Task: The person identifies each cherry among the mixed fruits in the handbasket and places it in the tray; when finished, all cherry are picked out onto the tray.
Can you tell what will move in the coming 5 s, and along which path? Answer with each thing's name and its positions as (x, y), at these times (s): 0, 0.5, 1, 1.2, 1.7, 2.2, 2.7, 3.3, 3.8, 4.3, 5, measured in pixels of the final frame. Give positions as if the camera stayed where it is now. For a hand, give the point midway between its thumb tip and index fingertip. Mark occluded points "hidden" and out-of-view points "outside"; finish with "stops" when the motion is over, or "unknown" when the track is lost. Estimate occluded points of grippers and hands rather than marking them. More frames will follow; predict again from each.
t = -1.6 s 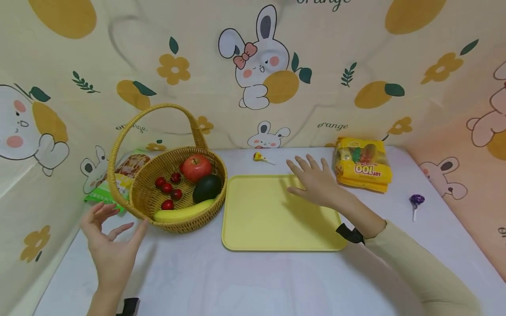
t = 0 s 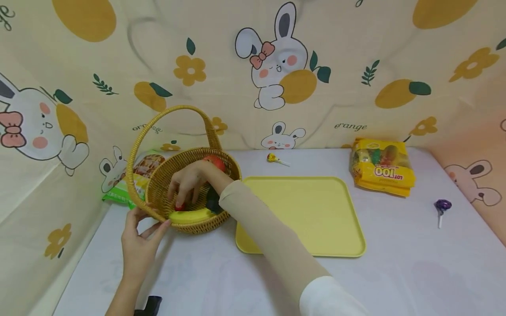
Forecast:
red cherry: (180, 206) (182, 204) (229, 156) (252, 163) (253, 180) (250, 185) stops
right hand: (176, 202) (183, 205) (227, 161) (251, 165) (256, 182) (253, 189) (253, 189) (223, 156) (166, 170) (166, 176) (171, 183)

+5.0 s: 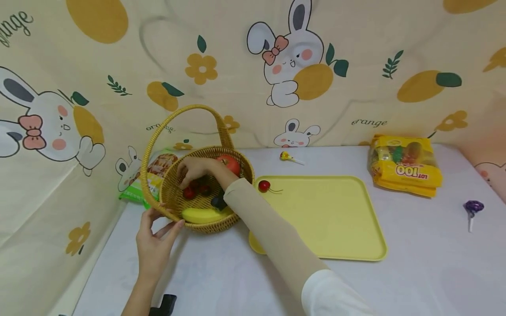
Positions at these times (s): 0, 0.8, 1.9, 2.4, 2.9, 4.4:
red cherry: (194, 173) (185, 167) (287, 177) (290, 183) stops
right hand: (184, 182) (189, 171) (291, 180) (293, 186) (292, 183) (190, 184)

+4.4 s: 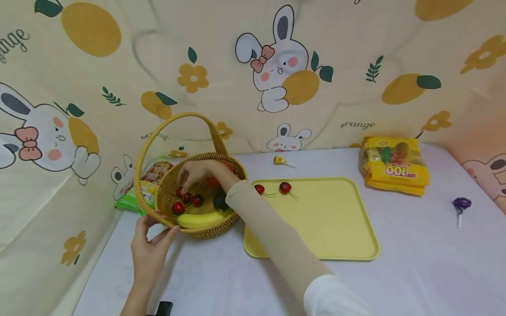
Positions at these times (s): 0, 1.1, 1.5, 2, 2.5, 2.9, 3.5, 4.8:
dark red cherry: (198, 201) (194, 209) (194, 208) (194, 200) (233, 172) (297, 173) (315, 179) (315, 186)
right hand: (185, 190) (195, 209) (198, 211) (196, 202) (233, 173) (295, 172) (313, 184) (305, 173)

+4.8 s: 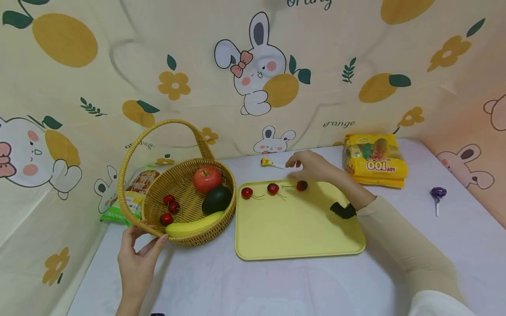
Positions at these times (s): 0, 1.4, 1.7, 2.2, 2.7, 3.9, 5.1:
red cherry: (174, 207) (174, 207) (173, 209) (176, 215) (176, 217) (231, 170) (251, 209)
right hand: (291, 173) (173, 204) (174, 207) (178, 214) (178, 217) (230, 175) (253, 213)

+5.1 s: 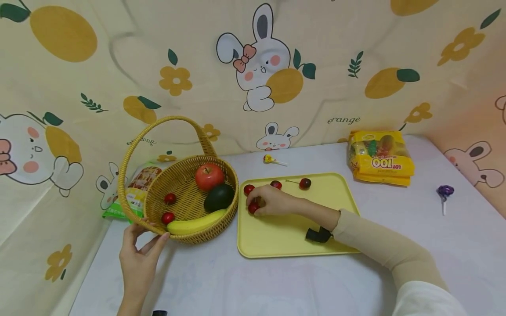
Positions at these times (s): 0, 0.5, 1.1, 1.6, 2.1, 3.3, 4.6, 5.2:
red cherry: (168, 218) (168, 218) (168, 218) (168, 218) (168, 218) (166, 223) (257, 186) (277, 201)
right hand: (256, 211) (255, 211) (206, 185) (155, 200) (162, 217) (166, 223) (257, 189) (279, 205)

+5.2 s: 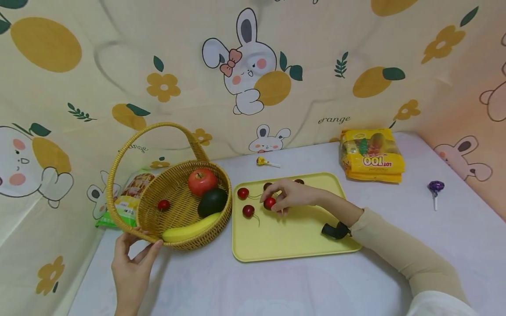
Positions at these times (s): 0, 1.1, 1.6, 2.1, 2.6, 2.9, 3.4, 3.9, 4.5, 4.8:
red cherry: (164, 205) (164, 205) (164, 205) (164, 205) (164, 205) (164, 205) (166, 208) (168, 211) (168, 220) (165, 209)
right hand: (272, 207) (275, 208) (276, 206) (272, 191) (194, 178) (160, 189) (153, 209) (156, 214) (171, 220) (168, 211)

